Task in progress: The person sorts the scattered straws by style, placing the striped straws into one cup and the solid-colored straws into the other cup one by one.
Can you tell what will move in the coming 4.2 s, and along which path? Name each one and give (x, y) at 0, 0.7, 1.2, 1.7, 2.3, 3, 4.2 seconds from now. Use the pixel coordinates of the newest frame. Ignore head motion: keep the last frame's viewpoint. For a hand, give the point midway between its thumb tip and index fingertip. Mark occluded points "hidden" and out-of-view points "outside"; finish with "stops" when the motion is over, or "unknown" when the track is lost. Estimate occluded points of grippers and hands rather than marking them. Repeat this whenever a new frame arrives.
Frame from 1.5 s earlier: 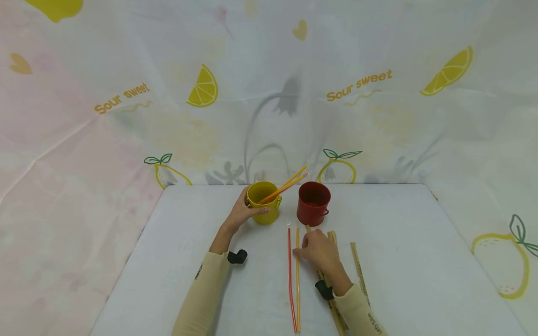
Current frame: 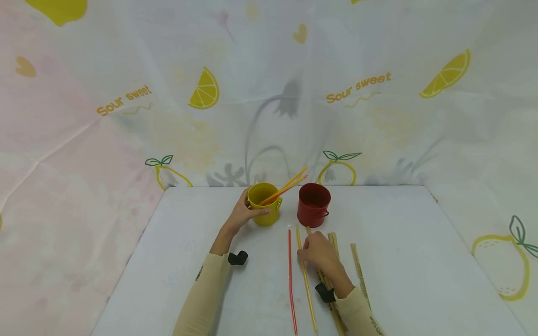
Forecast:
yellow plastic straw: (306, 279) (305, 249) (309, 216) (308, 200) (307, 179) (297, 178) (283, 190)
right hand: (299, 254) (302, 232) (308, 209) (309, 192) (307, 178) (299, 176) (284, 196)

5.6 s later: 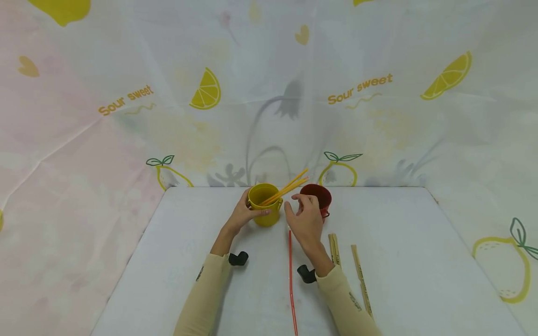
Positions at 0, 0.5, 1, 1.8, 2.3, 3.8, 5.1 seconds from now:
red plastic straw: (291, 282) (291, 282) (291, 282) (291, 282) (294, 282) (307, 242) (318, 189)
right hand: (284, 201) (285, 213) (285, 229) (286, 250) (289, 251) (302, 220) (324, 180)

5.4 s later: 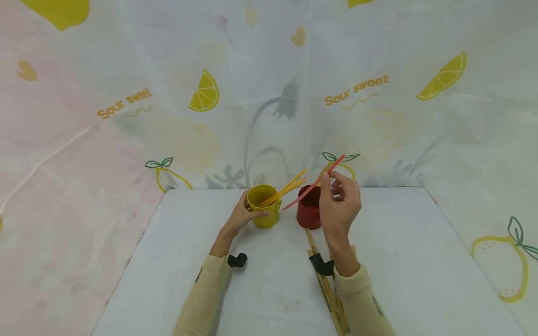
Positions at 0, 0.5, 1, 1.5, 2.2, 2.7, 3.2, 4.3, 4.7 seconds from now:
red plastic straw: (314, 185) (308, 180) (296, 184) (290, 190) (284, 194) stops
right hand: (321, 176) (317, 172) (307, 176) (297, 186) (287, 193) (283, 193) (287, 195) (300, 216) (301, 228)

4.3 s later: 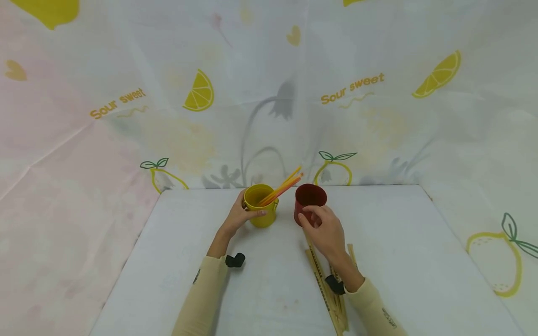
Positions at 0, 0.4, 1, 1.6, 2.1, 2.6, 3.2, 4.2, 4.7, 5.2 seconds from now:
brown paper-wrapped straw: (352, 255) (352, 255) (352, 255) (352, 255) (361, 287) stops
left hand: (254, 201) (254, 201) (254, 200) (254, 200) (254, 200) (254, 200) (239, 207) (248, 227) (270, 228) (290, 217)
right hand: (297, 216) (299, 228) (324, 237) (343, 250) (351, 257) stops

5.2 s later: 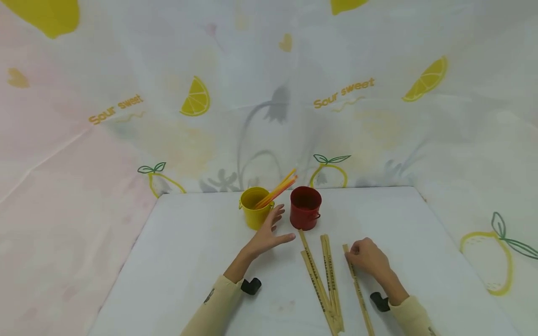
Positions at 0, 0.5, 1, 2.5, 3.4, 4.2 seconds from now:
brown paper-wrapped straw: (358, 288) (358, 288) (357, 288) (355, 243) (352, 183) (337, 184)
left hand: (285, 220) (291, 203) (297, 200) stops
right hand: (346, 258) (346, 258) (346, 258) (359, 211) (371, 165) (351, 169)

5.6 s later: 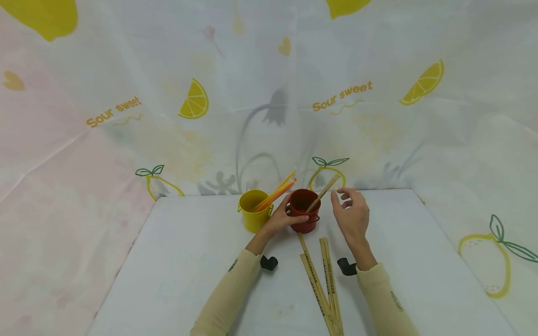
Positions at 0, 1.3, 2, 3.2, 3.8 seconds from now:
brown paper-wrapped straw: (333, 283) (333, 283) (333, 283) (340, 276) (344, 239)
right hand: (331, 193) (328, 252) (326, 264) (333, 252) (343, 220)

